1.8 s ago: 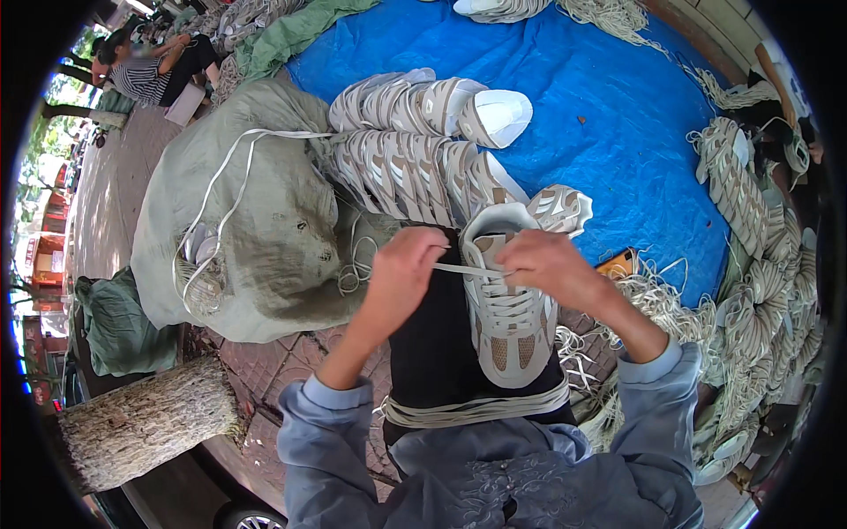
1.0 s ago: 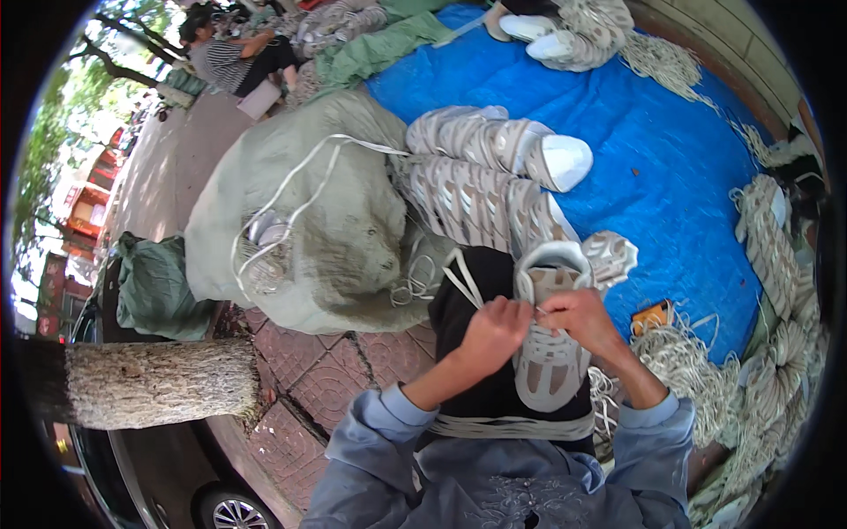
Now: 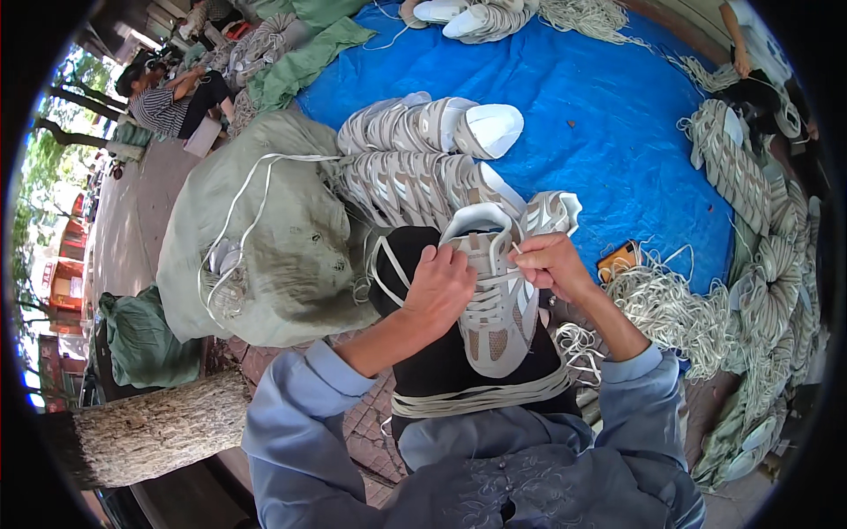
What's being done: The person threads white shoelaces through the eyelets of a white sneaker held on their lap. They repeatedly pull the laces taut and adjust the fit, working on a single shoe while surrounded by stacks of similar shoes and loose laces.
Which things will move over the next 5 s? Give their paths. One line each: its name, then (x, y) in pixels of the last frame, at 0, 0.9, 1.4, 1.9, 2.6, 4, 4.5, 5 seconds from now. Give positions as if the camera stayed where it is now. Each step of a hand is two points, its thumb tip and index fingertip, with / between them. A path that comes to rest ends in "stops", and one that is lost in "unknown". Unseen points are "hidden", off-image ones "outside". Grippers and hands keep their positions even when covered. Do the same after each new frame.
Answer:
white shoelace: (487, 294) (488, 295) (488, 280) (484, 273) (488, 277) (483, 270) stops
left hand: (458, 282)/(458, 280) (497, 265)/(502, 262) (443, 273)/(449, 279) (325, 239)/(332, 232) (319, 254)/(323, 247) (309, 242)/(313, 236) (288, 241)/(293, 232) (324, 220)/(328, 216)
right hand: (517, 259)/(514, 266) (520, 268)/(524, 267) (510, 270)/(513, 257) (614, 181)/(601, 182) (508, 223)/(506, 207) (563, 193)/(559, 189) (639, 141)/(632, 131) (703, 145)/(691, 127)

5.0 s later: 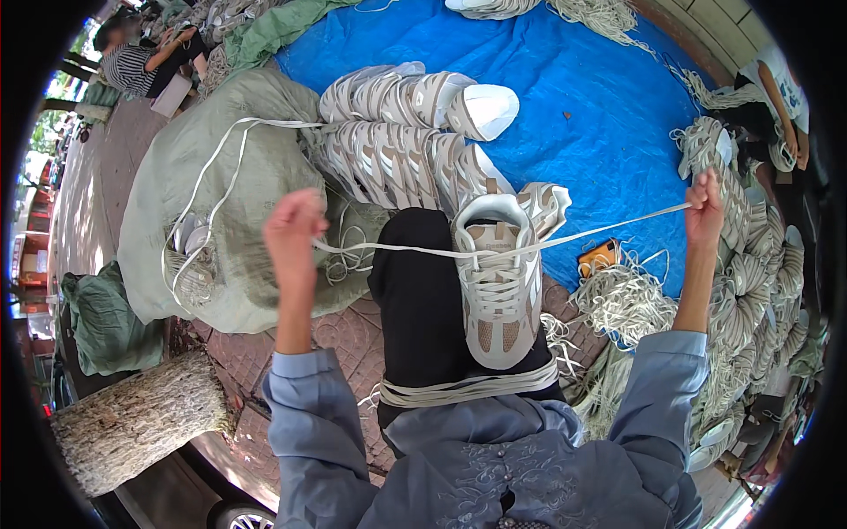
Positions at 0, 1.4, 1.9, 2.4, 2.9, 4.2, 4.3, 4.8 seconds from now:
white and beige sneaker: (499, 282) (493, 284) (491, 283) (491, 283) (489, 287) (533, 276) (518, 273) (494, 282)
white shoelace: (498, 268) (490, 293) (490, 298) (491, 287) (489, 291) (513, 270) (504, 272) (490, 286)
left hand: (313, 202)/(317, 196) (452, 268)/(456, 263) (455, 274)/(457, 261) (467, 264)/(470, 260) (496, 249)/(497, 251) (343, 154)/(351, 166) (386, 155)/(392, 152) (491, 256)/(478, 233)
right hand: (714, 178)/(706, 158) (482, 280)/(480, 274) (492, 284)/(486, 280) (518, 255)/(527, 257) (515, 261)/(514, 251) (545, 245)/(539, 243) (540, 254)/(543, 249) (532, 205)/(539, 202)

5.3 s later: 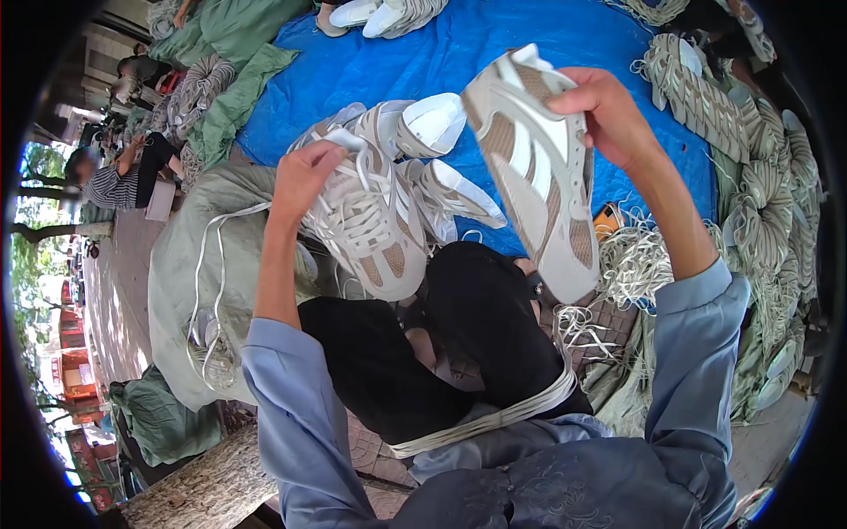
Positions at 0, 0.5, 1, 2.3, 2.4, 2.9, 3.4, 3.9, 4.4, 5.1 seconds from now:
white and beige sneaker: (364, 218) (409, 197) stops
white and beige sneaker: (536, 169) (463, 304) (461, 314) (455, 299) stops
white shoelace: hidden hidden hidden (478, 332) (495, 322) (475, 320) (485, 304) (483, 309) (491, 313) (483, 324)
left hand: (345, 157)/(346, 156) (404, 273)/(395, 249) (437, 292)/(421, 263) (429, 321)/(455, 337) (434, 291)/(466, 307) (476, 321)/(490, 329) (433, 329)/(456, 348) (472, 314)/(490, 308) (514, 380)/(511, 340) (497, 382)/(498, 354)
right hand: (551, 106)/(534, 100) (415, 275)/(401, 237) (455, 308)/(439, 280) (630, 223)/(621, 205) (578, 271)/(567, 251) (490, 330)/(451, 304) (534, 276)/(531, 271) (485, 355)/(485, 352) (496, 306)/(496, 303) (494, 324)/(495, 322)

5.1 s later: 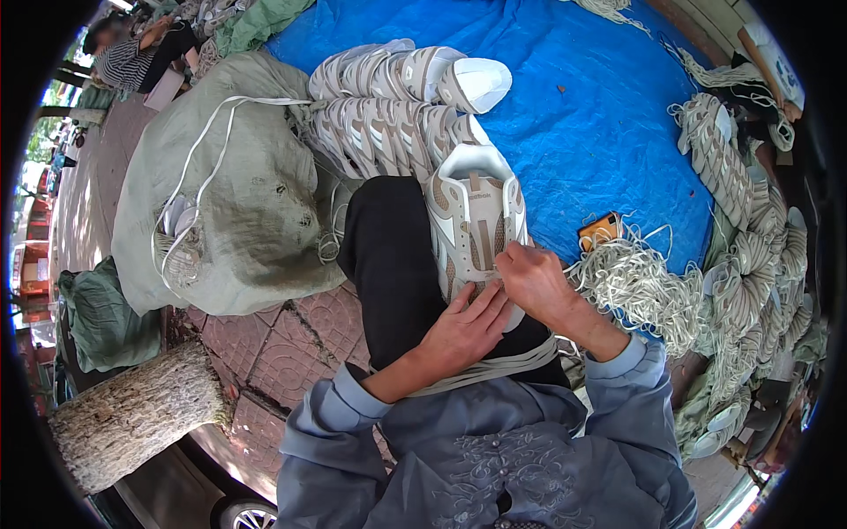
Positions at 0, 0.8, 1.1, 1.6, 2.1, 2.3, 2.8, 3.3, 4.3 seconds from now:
left hand: (496, 335)/(506, 305) (500, 339)/(506, 306) (501, 337)/(508, 305) (498, 336)/(508, 306) (498, 335)/(509, 306) (497, 335)/(508, 307) (497, 335)/(509, 306) (484, 311)/(497, 287) (463, 269)/(464, 264)
right hand: (508, 274)/(511, 272) (509, 268)/(509, 266) (507, 272)/(508, 270) (501, 262)/(500, 257) (503, 253)/(501, 250) (501, 263)/(502, 264) (503, 261)/(502, 258) (504, 260)/(499, 261) (484, 260)/(484, 253)

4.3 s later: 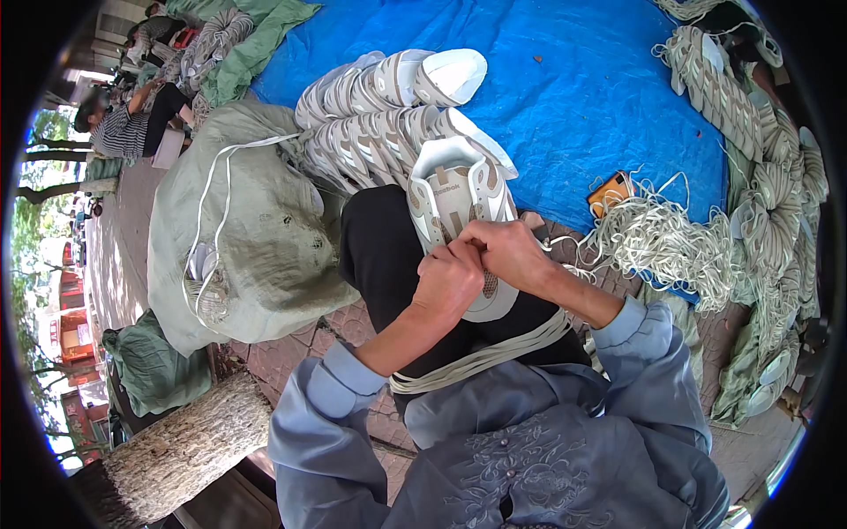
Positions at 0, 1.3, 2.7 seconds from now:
white shoelace: (476, 254) (475, 258) (434, 268)
left hand: (456, 262)/(455, 257) (463, 260)/(453, 262) (120, 346)/(119, 338)
right hand: (473, 249)/(471, 242) (488, 256)/(467, 219) (511, 259)/(492, 218)

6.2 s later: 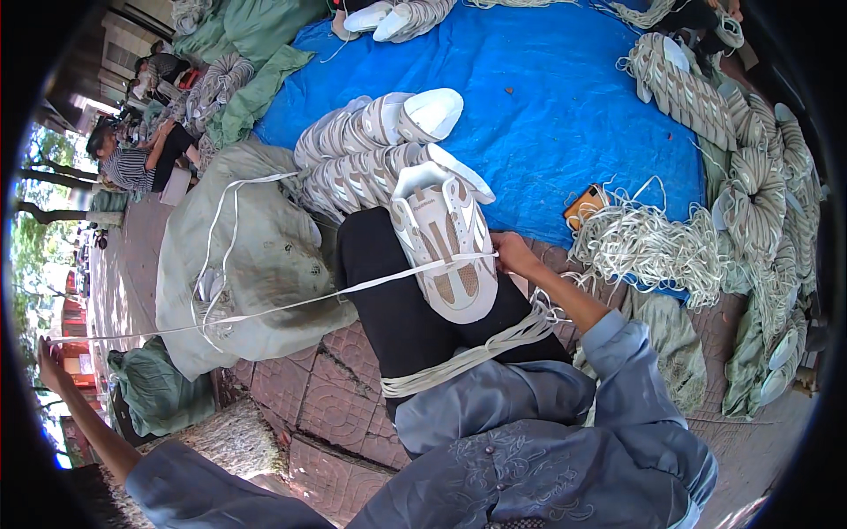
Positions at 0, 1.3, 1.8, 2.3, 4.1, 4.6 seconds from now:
white shoelace: (417, 270) (463, 247) (468, 245) (387, 288) (439, 258) (433, 265)
left hand: (40, 342)/(41, 336) (64, 398)/(64, 391) (72, 414)/(72, 409) (146, 289)/(150, 274) (435, 281)/(433, 259) (426, 292)/(421, 270)

